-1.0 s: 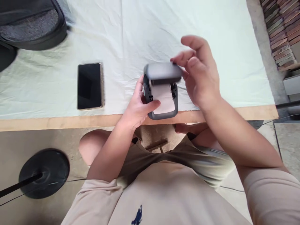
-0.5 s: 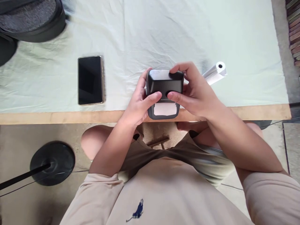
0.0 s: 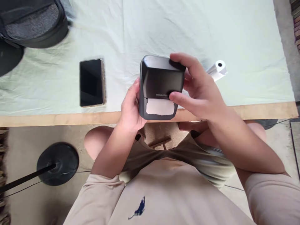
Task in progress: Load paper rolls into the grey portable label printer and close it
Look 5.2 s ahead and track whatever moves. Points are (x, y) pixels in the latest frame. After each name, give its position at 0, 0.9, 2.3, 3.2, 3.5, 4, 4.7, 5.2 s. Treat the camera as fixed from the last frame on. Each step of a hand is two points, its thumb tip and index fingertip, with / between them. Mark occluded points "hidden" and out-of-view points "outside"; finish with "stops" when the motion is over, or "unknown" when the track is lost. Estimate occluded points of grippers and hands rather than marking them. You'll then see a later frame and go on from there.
grey portable label printer: (161, 88) (164, 92) (162, 90) (163, 91) (163, 93) (162, 91) (162, 90) (164, 93)
white paper roll with narrow core: (216, 71) (216, 71) (216, 71) (216, 71) (177, 76) (165, 87) (165, 102) (165, 107)
white paper roll with wide black core: (160, 107) (169, 86) hidden (248, 64) stops
left hand: (139, 76)/(151, 79) (156, 82)/(161, 83) (150, 79)/(155, 81) (153, 81)/(158, 86) (158, 83)/(161, 84) (153, 81)/(159, 85) (166, 102)/(152, 75) (141, 76)/(156, 85)
right hand: (165, 98)/(162, 59) (170, 85)/(171, 83) unknown

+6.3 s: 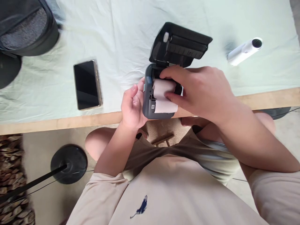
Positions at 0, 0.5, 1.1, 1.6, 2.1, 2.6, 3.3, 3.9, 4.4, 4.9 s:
grey portable label printer: (161, 91) (158, 90) (155, 88) (155, 88) (157, 89) (157, 90) (156, 92) (158, 89) (156, 88) (155, 89)
white paper roll with narrow core: (164, 89) (187, 68) (199, 62) (193, 69) stops
white paper roll with wide black core: (245, 51) (245, 51) (245, 51) (245, 51) (249, 39) (267, 33) (152, 78) (156, 87) (159, 104) (156, 104)
left hand: (136, 79)/(156, 80) (130, 75)/(149, 77) (122, 77)/(148, 77) (123, 74)/(145, 72) (124, 74)/(146, 79) (128, 73)/(148, 76) (150, 85)/(148, 78) (159, 93)/(150, 76) (153, 94)/(147, 73) (137, 81)/(140, 84)
right hand: (170, 90)/(160, 81) (186, 87)/(187, 61) (184, 76)/(189, 62) (236, 61)/(258, 34) (230, 57)/(257, 26) (236, 45)/(255, 19) (165, 79)/(159, 82) (177, 69)/(177, 52) (162, 88)/(153, 66) (163, 93)/(152, 70)

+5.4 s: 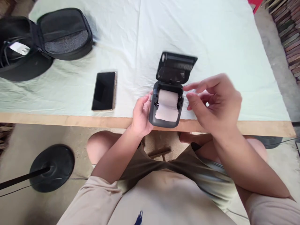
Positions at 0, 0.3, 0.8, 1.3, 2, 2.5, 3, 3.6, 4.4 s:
white paper roll with narrow core: (198, 93) (198, 93) (198, 93) (198, 93) (209, 83) (171, 98) (170, 103) (168, 117) (169, 119)
white paper roll with wide black core: (168, 100) (173, 105) (256, 76) (224, 88) stops
left hand: (149, 92)/(159, 93) (154, 94)/(164, 94) (143, 86)/(160, 90) (138, 86)/(160, 90) (144, 87)/(161, 91) (161, 97)/(161, 92) (168, 111)/(160, 91) (160, 106)/(160, 93) (152, 95)/(162, 96)
right hand: (186, 94)/(190, 98) (180, 107)/(173, 96) (242, 83)/(245, 75) (222, 92)/(241, 72) (200, 93)/(216, 73) (177, 99)/(171, 99) (190, 94)/(193, 87) (173, 102)/(174, 87) (177, 106)/(183, 90)

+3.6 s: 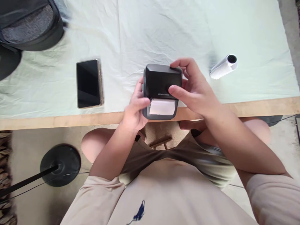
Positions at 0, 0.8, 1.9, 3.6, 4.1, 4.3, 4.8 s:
white paper roll with narrow core: (163, 107) (163, 109) (170, 93) (193, 72) stops
white paper roll with wide black core: (223, 66) (223, 66) (223, 66) (246, 53) (165, 91) (163, 90) (165, 106)
left hand: (151, 94)/(150, 79) (142, 83)/(153, 82) (145, 81)/(159, 81) (151, 84)/(157, 84) (152, 84)/(156, 83) (162, 92)/(158, 84) (160, 101)/(155, 85)
right hand: (166, 89)/(167, 69) (171, 93)/(176, 72) (172, 102)/(172, 84) (191, 87)/(204, 44) (169, 95)/(163, 92) (166, 103)/(166, 104) (173, 91)/(171, 65)

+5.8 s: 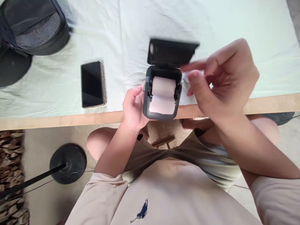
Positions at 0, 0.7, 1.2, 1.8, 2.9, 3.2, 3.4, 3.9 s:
white paper roll with narrow core: (193, 70) (193, 70) (193, 70) (190, 70) (162, 89) (163, 92) (164, 104) (164, 104)
white paper roll with wide black core: (164, 88) (237, 58) (226, 62) (229, 60) stops
left hand: (142, 82)/(151, 87) (151, 84)/(156, 85) (150, 82)/(157, 82) (150, 84)/(157, 83) (158, 86)/(156, 84) (163, 96)/(157, 81) (163, 98)/(155, 80) (147, 81)/(151, 82)

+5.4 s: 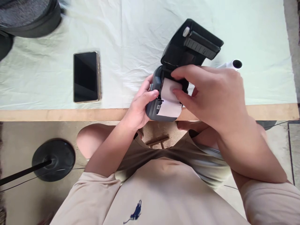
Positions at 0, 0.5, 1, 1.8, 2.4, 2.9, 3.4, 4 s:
white paper roll with narrow core: (171, 90) (171, 90) (216, 65) (199, 72) stops
white paper roll with wide black core: (233, 66) (233, 66) (233, 66) (242, 59) (219, 64) (167, 84) (164, 100) (162, 108)
left hand: (160, 84)/(161, 76) (159, 86)/(161, 78) (151, 81)/(157, 76) (149, 79)/(157, 75) (152, 80)/(157, 78) (153, 80)/(156, 79) (164, 98)/(155, 77) (143, 81)/(149, 80)
right hand: (177, 91)/(171, 81) (174, 94)/(171, 81) (196, 75)/(206, 63) (225, 65)/(254, 33) (198, 85)/(204, 52) (172, 90)/(164, 90) (202, 59)/(204, 28) (164, 94)/(163, 74)

